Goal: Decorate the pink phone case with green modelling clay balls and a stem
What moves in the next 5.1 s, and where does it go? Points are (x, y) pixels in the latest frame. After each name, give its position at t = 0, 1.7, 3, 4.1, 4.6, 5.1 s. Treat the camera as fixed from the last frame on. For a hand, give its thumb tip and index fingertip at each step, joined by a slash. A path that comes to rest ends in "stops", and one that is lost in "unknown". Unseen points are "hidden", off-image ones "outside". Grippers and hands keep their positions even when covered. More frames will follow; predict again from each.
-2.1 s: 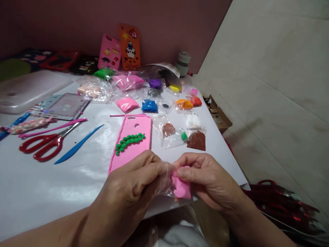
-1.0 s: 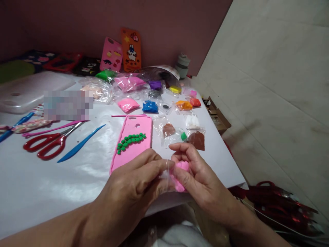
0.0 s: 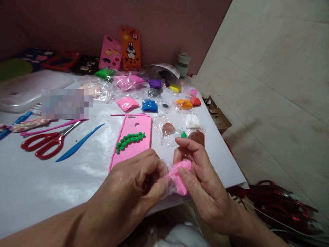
clear bag of pink clay: (178, 178) (190, 157) hidden hidden hidden hidden
small pink clay ball: hidden (154, 163) (144, 140) (133, 128) (134, 133) hidden
left hand: (163, 172)/(158, 188) (149, 164)/(141, 172) (145, 142)/(151, 142) (141, 130)/(135, 137) (141, 128)/(141, 136) (139, 132)/(142, 141)
right hand: (177, 169)/(174, 145) (184, 154)/(184, 148) (136, 134)/(149, 159) (149, 124)/(151, 136) (158, 127)/(152, 124) (150, 127)/(153, 132)

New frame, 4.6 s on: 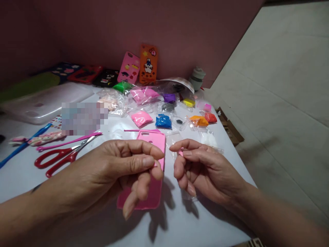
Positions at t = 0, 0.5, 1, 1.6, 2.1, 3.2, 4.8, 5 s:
small pink clay ball: (155, 165) hidden hidden hidden hidden hidden (144, 173) (146, 174)
small pink clay ball: (181, 152) (182, 160) (181, 158) (183, 159) (184, 161) (179, 162) (182, 169) (179, 165)
right hand: (180, 156)/(172, 150) (174, 160)/(175, 162) (177, 156)/(173, 156) (175, 160)/(179, 161) (178, 154)/(176, 162) (174, 157)/(171, 164) (172, 175)/(179, 171) (172, 168)/(171, 168)

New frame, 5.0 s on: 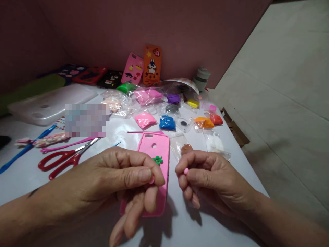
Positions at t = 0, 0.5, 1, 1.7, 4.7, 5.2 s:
small pink clay ball: (152, 180) (148, 189) hidden hidden hidden hidden
left hand: (156, 172)/(158, 188) (154, 209)/(149, 196) (160, 185)/(160, 198) (157, 180)/(156, 203) unknown
right hand: (179, 175)/(177, 175) (179, 192)/(186, 179) (182, 178)/(187, 179) (182, 175)/(186, 179) (176, 238)/outside (171, 242)/outside

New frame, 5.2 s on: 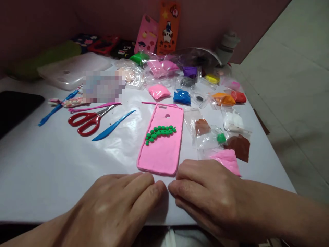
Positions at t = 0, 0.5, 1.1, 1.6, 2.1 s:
clear bag of pink clay: (223, 161) (223, 161) (223, 165) (225, 173) (222, 195)
small pink clay ball: hidden (161, 188) (164, 180) hidden hidden
small pink clay ball: hidden (181, 190) (188, 177) (188, 177) hidden
left hand: (147, 206)/(163, 204) (151, 208)/(160, 195) (150, 192)/(159, 183) unknown
right hand: (180, 194)/(173, 199) (190, 190)/(180, 199) (221, 174)/(215, 151) (221, 176)/(212, 154) (217, 200)/(210, 172)

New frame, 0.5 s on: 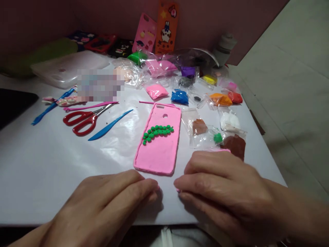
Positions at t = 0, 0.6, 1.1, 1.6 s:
clear bag of pink clay: (220, 150) (219, 164) (221, 172) (218, 193)
small pink clay ball: (158, 187) (161, 179) hidden hidden
small pink clay ball: (178, 189) (185, 177) (185, 177) hidden
left hand: (148, 208)/(157, 194) (147, 191)/(156, 183) unknown
right hand: (186, 189)/(176, 198) (218, 173)/(212, 150) (217, 175)/(209, 154) (214, 199)/(207, 171)

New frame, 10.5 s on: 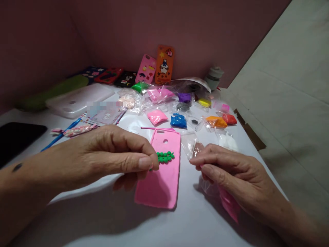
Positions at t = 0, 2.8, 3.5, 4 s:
left hand: (156, 164)/(146, 185) (141, 179)/(146, 190) (151, 178)/(147, 193) (143, 183)/(147, 192)
right hand: (199, 166)/(188, 168) (167, 184)/(160, 198) (166, 183)/(158, 195) (163, 187)/(155, 197)

